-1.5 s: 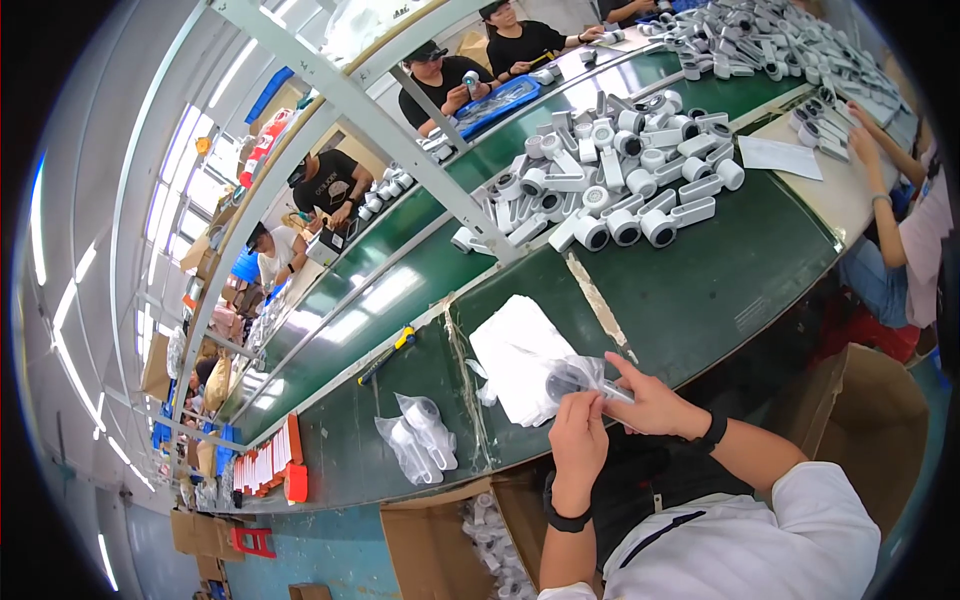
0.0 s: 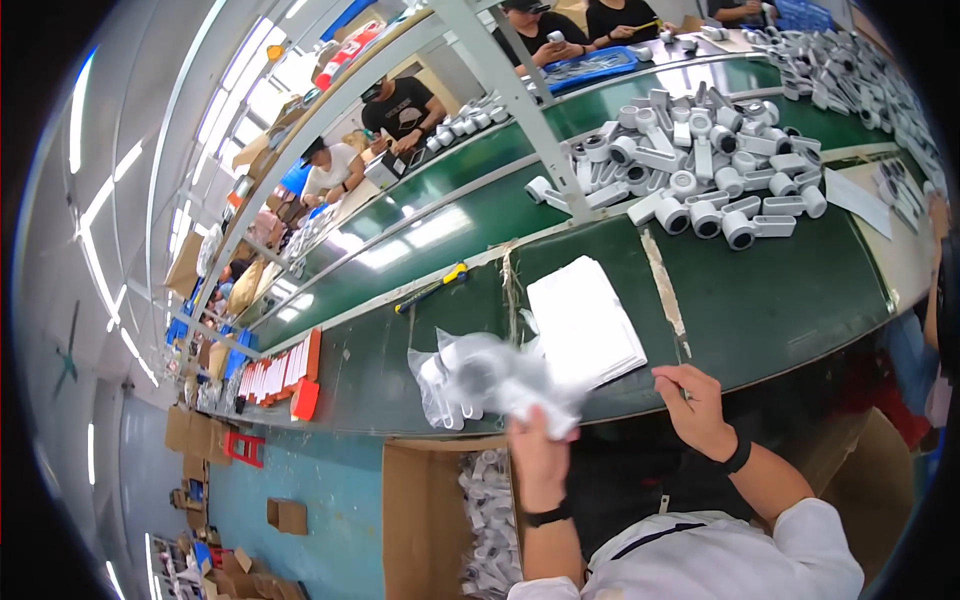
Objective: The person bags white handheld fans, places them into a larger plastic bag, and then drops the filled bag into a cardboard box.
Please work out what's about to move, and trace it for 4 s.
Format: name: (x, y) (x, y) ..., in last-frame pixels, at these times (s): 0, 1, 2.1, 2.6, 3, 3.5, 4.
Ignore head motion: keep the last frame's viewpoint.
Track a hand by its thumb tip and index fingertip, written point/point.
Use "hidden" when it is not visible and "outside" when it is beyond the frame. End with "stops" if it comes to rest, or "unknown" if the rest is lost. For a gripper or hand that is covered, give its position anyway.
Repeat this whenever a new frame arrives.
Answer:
white handheld fan in clear bag: (507, 382) (461, 375) stops
white handheld fan: (753, 228) (737, 243) (667, 341) (680, 420) (660, 385) (663, 355) (577, 388)
clear plastic bag: hidden hidden (627, 381) (643, 372) (639, 378) (654, 361) (579, 383)
left hand: (533, 403)/(531, 388) (586, 363)/(575, 351) (609, 368)/(617, 371) (614, 358)/(619, 362) (629, 380)/(626, 379) (623, 396)/(613, 378) (587, 410)/(602, 390)
right hand: (664, 380)/(660, 372) (747, 268)/(752, 251) (647, 379)/(649, 366) (696, 433)/(683, 368) (660, 406)/(654, 366) (658, 369)/(656, 337) (643, 375)/(641, 366)

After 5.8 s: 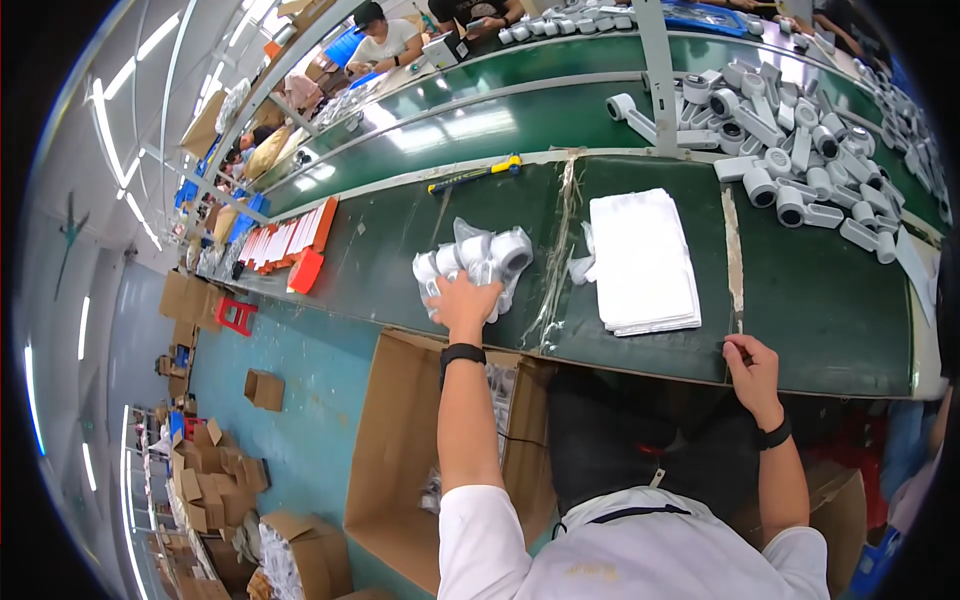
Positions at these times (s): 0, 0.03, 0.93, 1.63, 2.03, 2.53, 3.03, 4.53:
bunch of bagged white fans: (471, 267) (471, 269) (392, 483) (438, 504) hidden hidden hidden hidden
white handheld fan: (804, 213) (804, 213) (804, 213) (804, 213) (804, 213) (798, 220) (807, 238) (725, 355)
left hand: (497, 289)/(461, 276) (497, 289)/(462, 276) (415, 489)/(393, 503) (455, 513)/(445, 519) (413, 401)/(405, 392) (636, 312)/(629, 299) (639, 289)/(635, 284) (703, 313)/(700, 313)
right hand: (726, 348)/(725, 342) (727, 347)/(726, 342) (755, 332)/(755, 329) (762, 320)/(764, 317) (730, 336)/(731, 330) (813, 236)/(818, 210) (804, 268)/(809, 248) (737, 368)/(729, 323)

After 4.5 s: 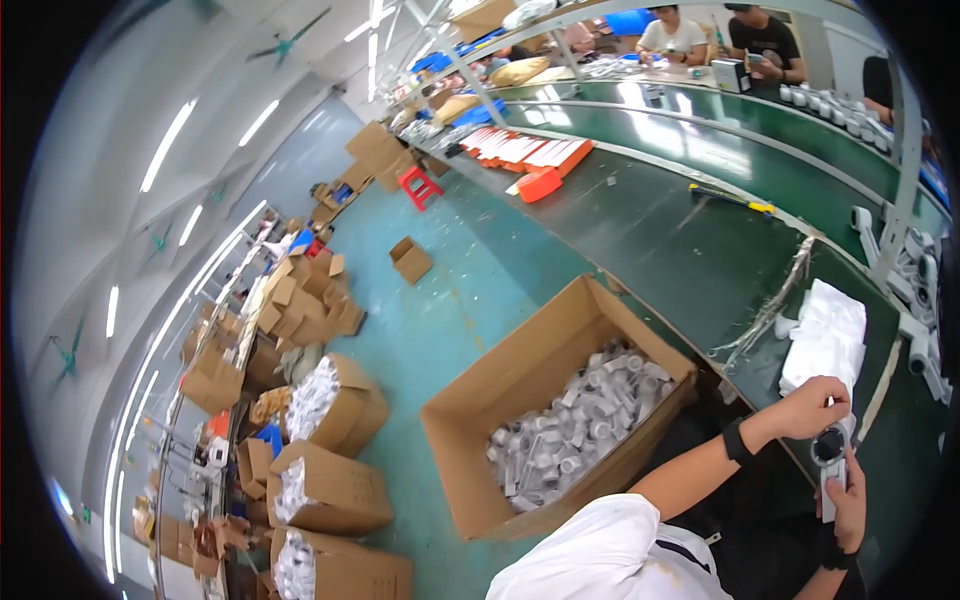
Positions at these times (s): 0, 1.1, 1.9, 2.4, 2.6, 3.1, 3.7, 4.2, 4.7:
white handheld fan: (830, 462) (825, 395) (801, 384) (797, 378) (802, 368) (695, 278) (718, 282) stops
clear plastic bag: (833, 427) (827, 389) (803, 387) (803, 386) (809, 376) (699, 277) (719, 280) stops
left hand: (842, 411)/(839, 411) (820, 423)/(831, 411) (785, 400)/(798, 409) (782, 394)/(793, 401) (781, 384)/(793, 392) (698, 294)/(686, 297) (790, 347)/(789, 326) (798, 378)/(796, 369) (816, 383)/(813, 379)
right hand: (830, 478)/(843, 441) (860, 445)/(863, 430) (823, 456)/(828, 444) (824, 440)/(833, 429) (824, 442)/(834, 429) (828, 463)/(834, 453) unknown

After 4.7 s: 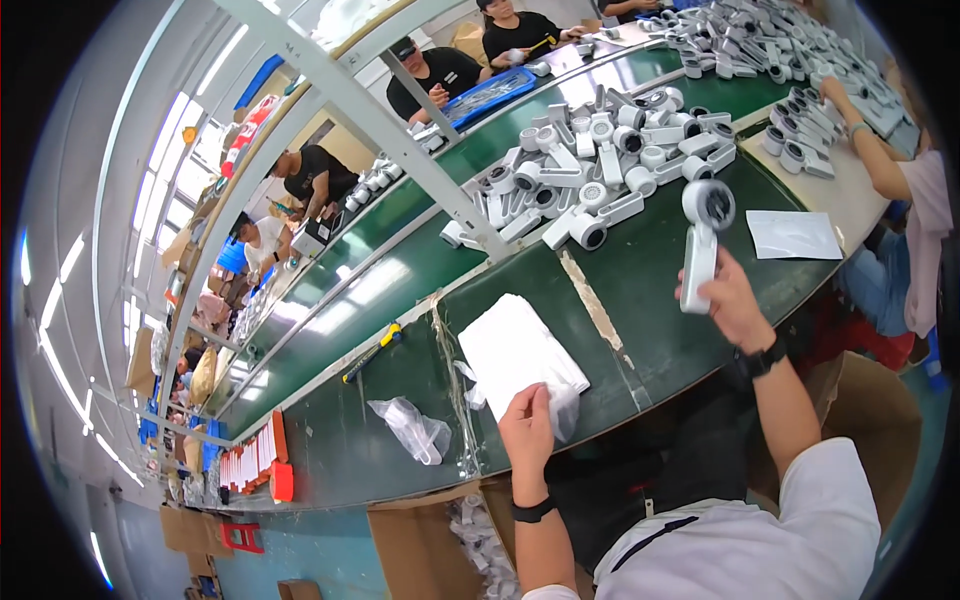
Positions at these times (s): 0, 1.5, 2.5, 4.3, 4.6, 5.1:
white handheld fan: (703, 235) (586, 394) (565, 398) (418, 424) stops
clear plastic bag: (559, 411) (568, 365) (568, 394) (424, 424) stops
white handheld fan: (602, 223) (602, 223) (602, 223) (618, 221) (628, 245) (620, 355)
left hand: (540, 388)/(538, 386) (606, 419)/(603, 411) (591, 417)/(577, 394) (547, 381)/(545, 380) (525, 373)/(525, 373) (541, 389)/(544, 385)
right hand: (699, 285)/(695, 242) (605, 403)/(603, 357) (594, 396)/(585, 380) (644, 219)/(637, 207) (642, 263)/(636, 252) (614, 392)/(618, 375)

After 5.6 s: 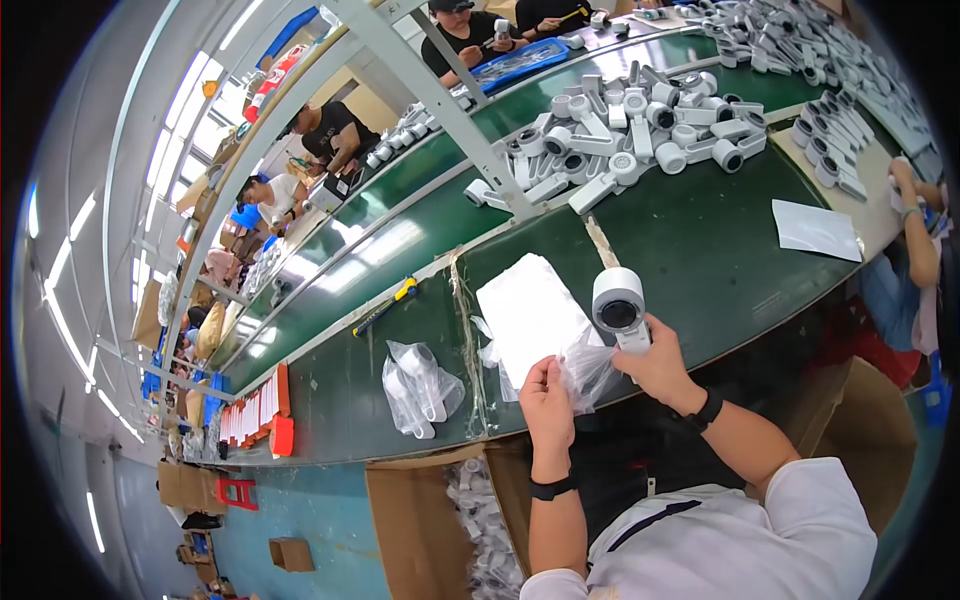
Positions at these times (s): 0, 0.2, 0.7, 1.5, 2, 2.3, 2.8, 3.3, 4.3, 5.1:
white handheld fan: (624, 312) (626, 310) (652, 328) (638, 358) (635, 349) (635, 328) (614, 334) (623, 310) (532, 365) (411, 392)
clear plastic bag: (585, 371) (594, 364) (601, 358) (593, 331) (599, 317) (610, 325) (591, 331) (611, 309) (547, 362) (411, 394)
left hand: (552, 362)/(558, 357) (575, 364)/(569, 351) (581, 361)/(576, 355) (583, 363)/(573, 346) (587, 362)/(588, 348) (608, 364)/(607, 350) (602, 367)/(599, 352) (619, 381)/(621, 374) (566, 391)/(556, 374) (398, 424)/(382, 427)
right hand: (615, 356)/(619, 332) (622, 349)/(626, 324) (653, 368)/(653, 330) (658, 376)/(644, 341) (658, 367)/(649, 332) (646, 351)/(644, 311) (624, 356)/(625, 312) (625, 327)/(618, 299) (616, 365)/(613, 356) (651, 349)/(647, 338)

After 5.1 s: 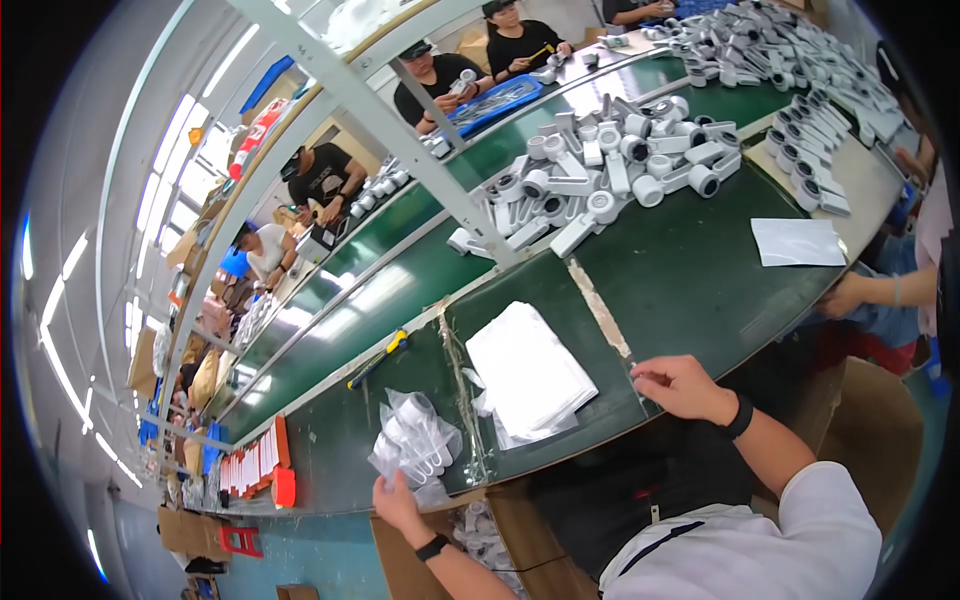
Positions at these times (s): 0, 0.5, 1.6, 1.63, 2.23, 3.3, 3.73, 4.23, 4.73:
white handheld fan: (585, 222) (585, 222) (604, 307) (599, 318) (591, 346) (597, 427) (598, 377) (568, 407) (514, 429)
clear plastic bag: hidden (435, 515) (529, 457) (533, 453) (571, 425) (562, 425) (600, 380) (571, 408) (530, 427)
left hand: (397, 473)/(382, 476) (412, 517)/(397, 503) (512, 458)/(491, 439) (517, 454)/(497, 435) (543, 436)/(532, 421) (568, 433)/(568, 424) (628, 440)/(635, 430) (606, 436)/(588, 409) (547, 455)/(531, 428)
right hand: (640, 386)/(635, 375) (591, 276)/(596, 250) (629, 376)/(601, 342) (619, 391)/(600, 359) (596, 403)/(592, 380) (632, 446)/(601, 411) (615, 404)/(613, 353) (607, 423)/(591, 391) (616, 427)/(607, 422)

